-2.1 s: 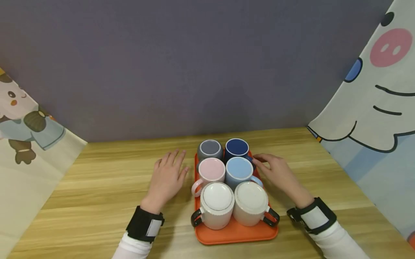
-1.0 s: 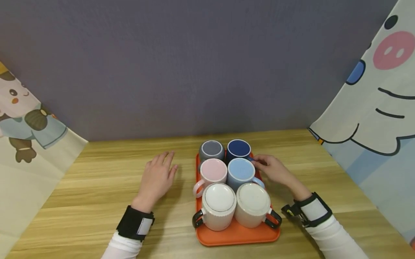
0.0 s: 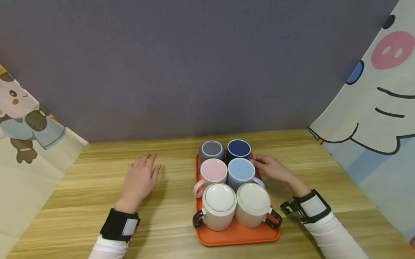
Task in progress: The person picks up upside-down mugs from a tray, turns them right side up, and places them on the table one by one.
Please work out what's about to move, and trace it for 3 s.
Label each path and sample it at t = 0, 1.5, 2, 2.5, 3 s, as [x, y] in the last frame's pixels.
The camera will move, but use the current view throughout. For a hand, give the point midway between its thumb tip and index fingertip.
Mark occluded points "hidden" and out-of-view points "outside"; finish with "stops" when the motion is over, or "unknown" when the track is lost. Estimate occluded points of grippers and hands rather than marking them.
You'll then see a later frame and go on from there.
dark blue mug: [238, 151] [242, 145] [242, 132] [243, 122] [242, 118]
left hand: [158, 160] [149, 151] [167, 144] [187, 135] [205, 129]
right hand: [253, 165] [254, 154] [258, 140] [259, 131] [259, 126]

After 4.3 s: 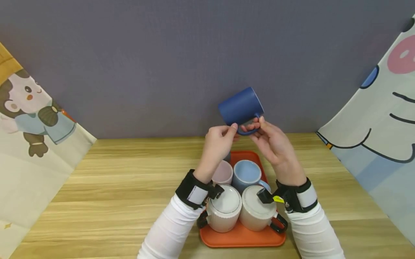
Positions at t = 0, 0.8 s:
right hand: [260, 120] [249, 124]

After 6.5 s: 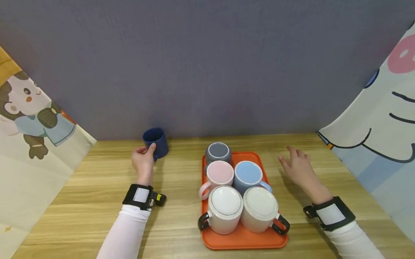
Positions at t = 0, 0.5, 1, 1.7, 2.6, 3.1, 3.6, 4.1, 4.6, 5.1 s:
gray mug with white interior: [219, 153] [219, 153] [219, 153] [219, 153] [218, 153] [218, 152] [216, 148] [210, 129] [208, 118] [213, 107]
left hand: [149, 146] [179, 142] [200, 151] [210, 164] [212, 166] [211, 165] [208, 157] [203, 139] [202, 129] [206, 121]
right hand: [288, 152] [278, 151] [269, 149] [258, 149] [256, 149] [258, 147] [257, 143] [257, 138] [255, 134] [251, 129]

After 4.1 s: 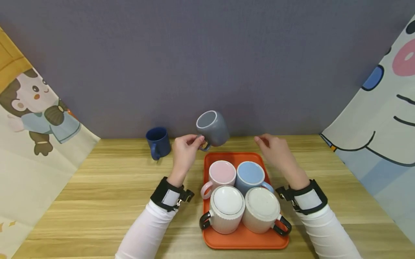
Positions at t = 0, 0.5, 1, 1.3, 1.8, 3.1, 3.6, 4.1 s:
gray mug with white interior: [213, 129] [211, 118] [216, 107] [219, 104] [225, 99] [233, 99] [231, 100] [228, 102]
left hand: [205, 138] [205, 129] [209, 121] [213, 119] [218, 114] [228, 118] stops
right hand: [260, 139] [258, 134] [254, 129] [250, 128] [242, 128] [235, 122] [235, 121] [237, 119]

